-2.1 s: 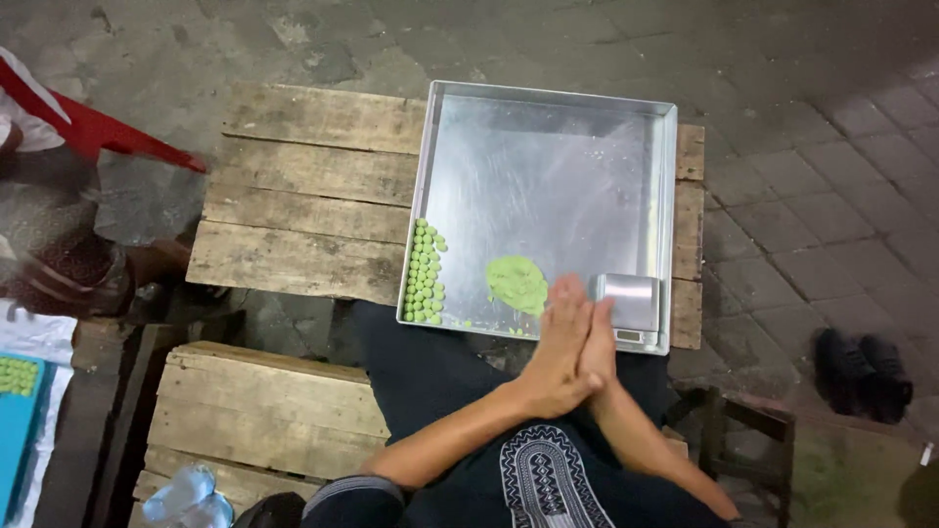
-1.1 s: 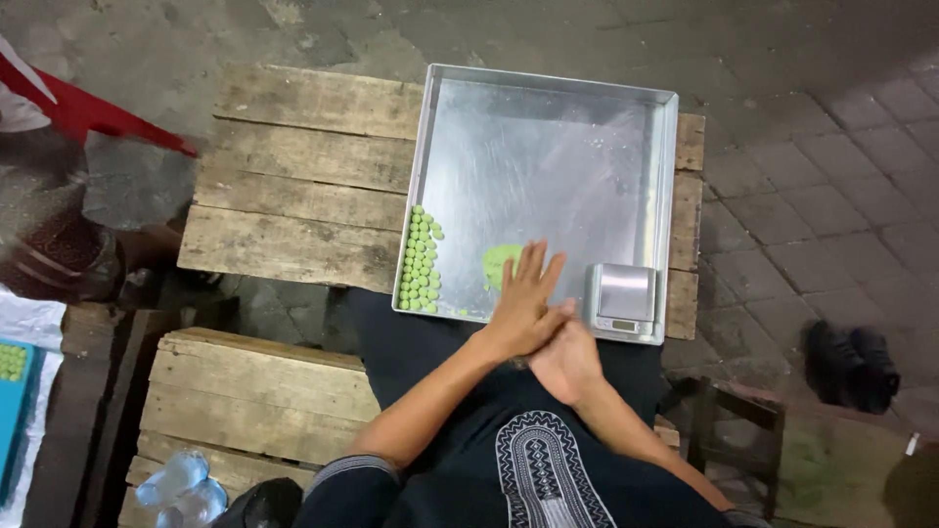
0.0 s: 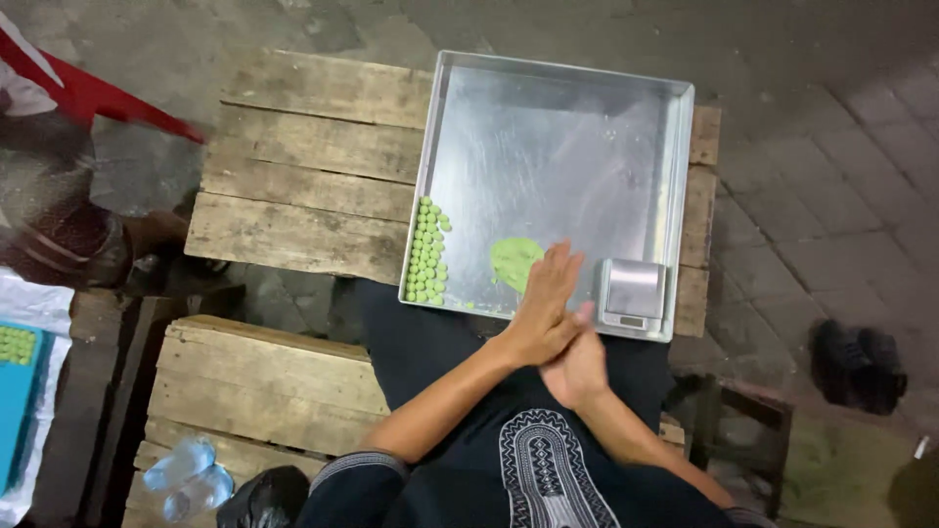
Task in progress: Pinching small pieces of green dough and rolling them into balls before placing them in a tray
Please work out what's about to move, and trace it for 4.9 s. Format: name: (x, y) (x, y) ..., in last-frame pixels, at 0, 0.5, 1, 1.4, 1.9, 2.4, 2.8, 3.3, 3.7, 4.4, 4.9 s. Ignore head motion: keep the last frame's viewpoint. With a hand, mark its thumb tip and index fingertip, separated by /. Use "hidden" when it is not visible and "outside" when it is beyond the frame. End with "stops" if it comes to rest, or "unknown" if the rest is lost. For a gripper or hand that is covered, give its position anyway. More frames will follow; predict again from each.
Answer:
small green dough ball: hidden hidden hidden hidden hidden hidden (544, 275) (546, 295) (562, 299) (579, 288) (635, 285)
left hand: (586, 323)/(580, 257) (598, 374)/(601, 303) (570, 340)/(561, 296) (526, 311)/(520, 280) (473, 293)/(461, 286) (517, 289)/(515, 271) (532, 278)/(537, 269) (530, 275)/(532, 273) (542, 284)/(541, 282) (546, 293)/(547, 285) (521, 286)/(522, 279)
right hand: (592, 303)/(547, 281) (625, 288)/(582, 261) (526, 268)/(508, 264) (492, 253)/(478, 261) (541, 284)/(545, 274) (535, 291)/(548, 268) (538, 282)/(545, 274) (544, 301)/(547, 294) (565, 306)/(566, 298) (586, 290)/(586, 281) (629, 288)/(636, 278)

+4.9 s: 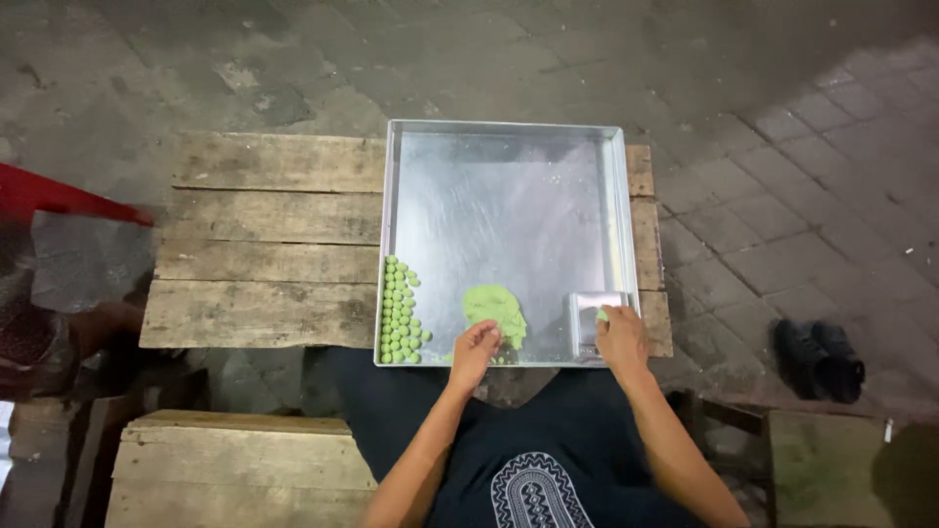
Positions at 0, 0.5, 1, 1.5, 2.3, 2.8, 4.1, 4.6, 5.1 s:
small green dough ball: (603, 314) (603, 314) (536, 345) (529, 346) (518, 343) (525, 355) (514, 345) stops
left hand: (496, 330)/(497, 323) (498, 333)/(498, 324) (538, 352)/(545, 337) (528, 351)/(529, 330) (510, 342)/(520, 344) (523, 354)/(529, 350) (508, 347)/(514, 341) (509, 347)/(518, 339) (512, 351)/(511, 339)
right hand: (598, 317)/(603, 307) (600, 319)/(602, 308) (543, 348)/(537, 337) (528, 354)/(528, 336) (527, 347)/(522, 335) (523, 358)/(523, 353) (519, 344)/(516, 346) (530, 349)/(517, 341) (519, 345)/(518, 347)

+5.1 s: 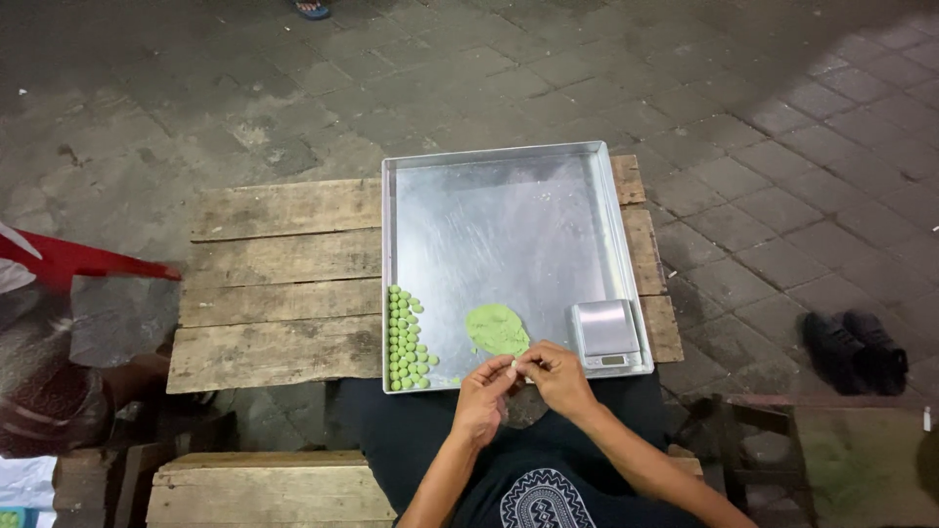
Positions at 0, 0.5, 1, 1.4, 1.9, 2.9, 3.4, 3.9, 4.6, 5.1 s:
left hand: (513, 371)/(512, 359) (519, 369)/(524, 372) (513, 367)/(516, 361) (517, 369)/(520, 369) (515, 368)/(517, 367) (519, 367)/(530, 371) (522, 368)/(535, 379) (528, 373)/(532, 387) (514, 365)/(521, 372) (517, 370)/(532, 371)
right hand: (518, 364)/(517, 366) (525, 373)/(525, 376) (527, 366)/(518, 358) (525, 371)/(515, 362) (523, 375)/(518, 364) (531, 371)/(523, 367) (525, 367)/(518, 363) (525, 382)/(517, 366) (518, 386)/(515, 366) (523, 376)/(518, 371)

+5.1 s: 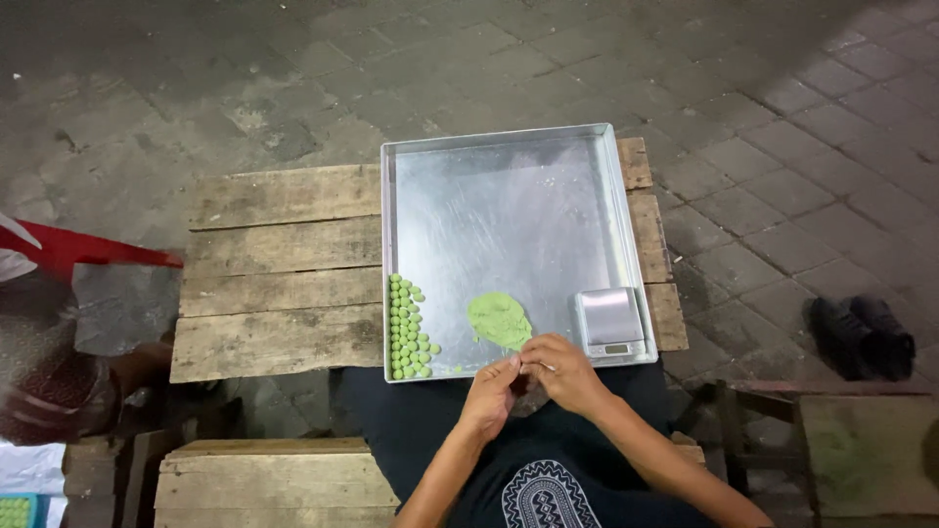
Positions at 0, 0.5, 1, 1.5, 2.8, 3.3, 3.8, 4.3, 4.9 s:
left hand: (519, 359)/(534, 360) (528, 361)/(528, 337) (507, 352)/(512, 298) (523, 342)/(511, 288) (564, 391)/(550, 304) (543, 351)/(528, 292) (555, 371)/(541, 304) (562, 383)/(548, 309) (540, 350)/(527, 288)
right hand: (524, 366)/(520, 361) (531, 327)/(529, 298) (534, 305)/(529, 260) (549, 337)/(523, 306) (557, 308)/(517, 292) (552, 333)/(514, 322) (558, 321)/(529, 298) (569, 311)/(545, 282) (559, 328)/(521, 312)

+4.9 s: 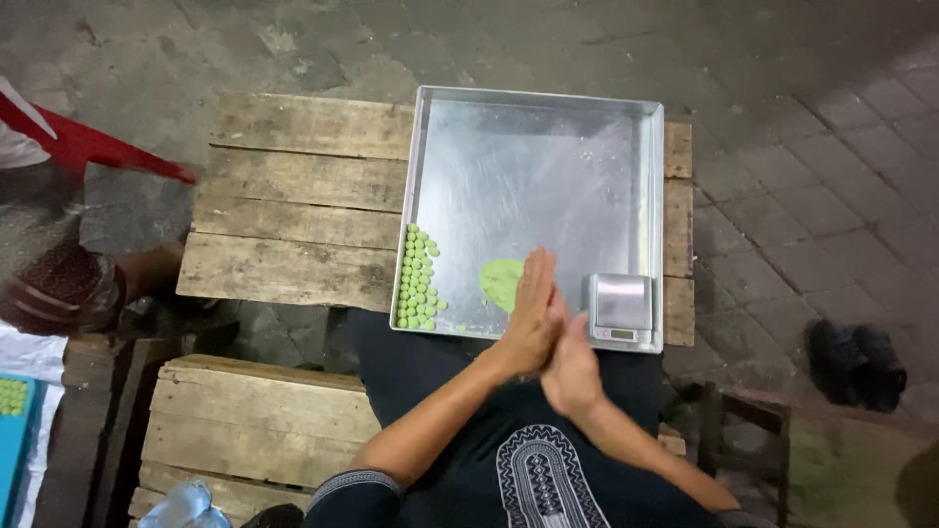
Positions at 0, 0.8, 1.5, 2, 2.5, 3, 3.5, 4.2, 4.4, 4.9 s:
small green dough piece: hidden hidden hidden hidden hidden hidden hidden (532, 320) (535, 323) (621, 306)
left hand: (559, 322)/(555, 259) (553, 342)/(552, 271) (541, 326)/(538, 268) (556, 347)/(557, 277) (529, 306)/(511, 266) (502, 326)/(496, 306) (487, 326)/(479, 311) (524, 314)/(522, 306) stops
right hand: (580, 304)/(542, 282) (583, 291)/(557, 266) (590, 289)/(578, 248) (576, 299)/(550, 270) (542, 290)/(503, 286) (502, 300)/(493, 310) (527, 323)/(539, 307) (529, 323)/(532, 315) (529, 327)/(534, 320) (620, 314)/(622, 299)

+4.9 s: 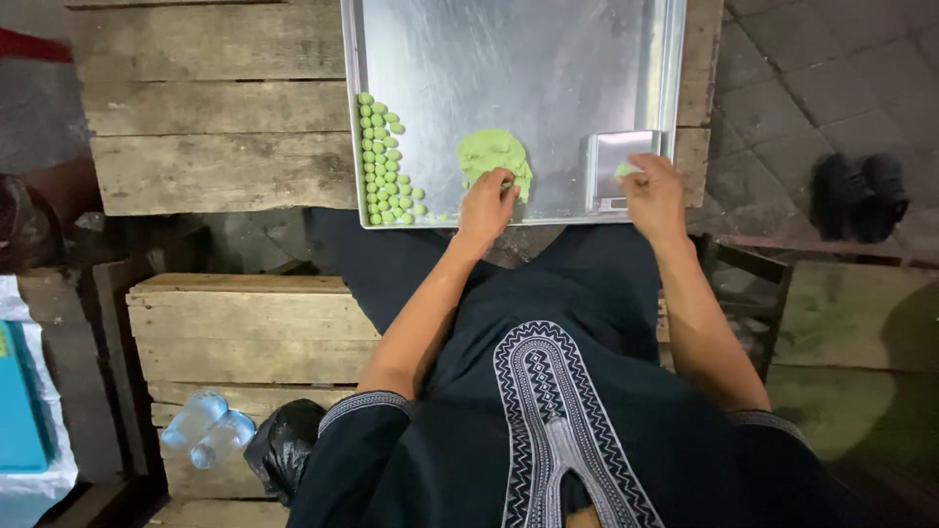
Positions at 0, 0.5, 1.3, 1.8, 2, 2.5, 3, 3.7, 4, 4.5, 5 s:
small green dough piece: (625, 170) (619, 159) (527, 203) (523, 210) (521, 211) (517, 213) (512, 217) (511, 209) (515, 219) (517, 211) (517, 209)
left hand: (516, 190)/(511, 182) (517, 190)/(512, 179) (524, 198)/(526, 198) (519, 209)/(522, 204) (518, 209)/(519, 207) (522, 216)/(518, 203) (509, 208)/(511, 210) (508, 205)/(508, 201) (513, 209)/(518, 213) stops
right hand: (624, 180)/(626, 161) (622, 165)/(634, 151) (530, 208)/(533, 194) (525, 212)/(526, 197) (528, 209)/(527, 204) (516, 218)/(522, 205) (516, 218)/(513, 212) (513, 215)/(512, 199) (508, 223)/(513, 210) (515, 215)/(515, 195) (517, 212)/(520, 203)

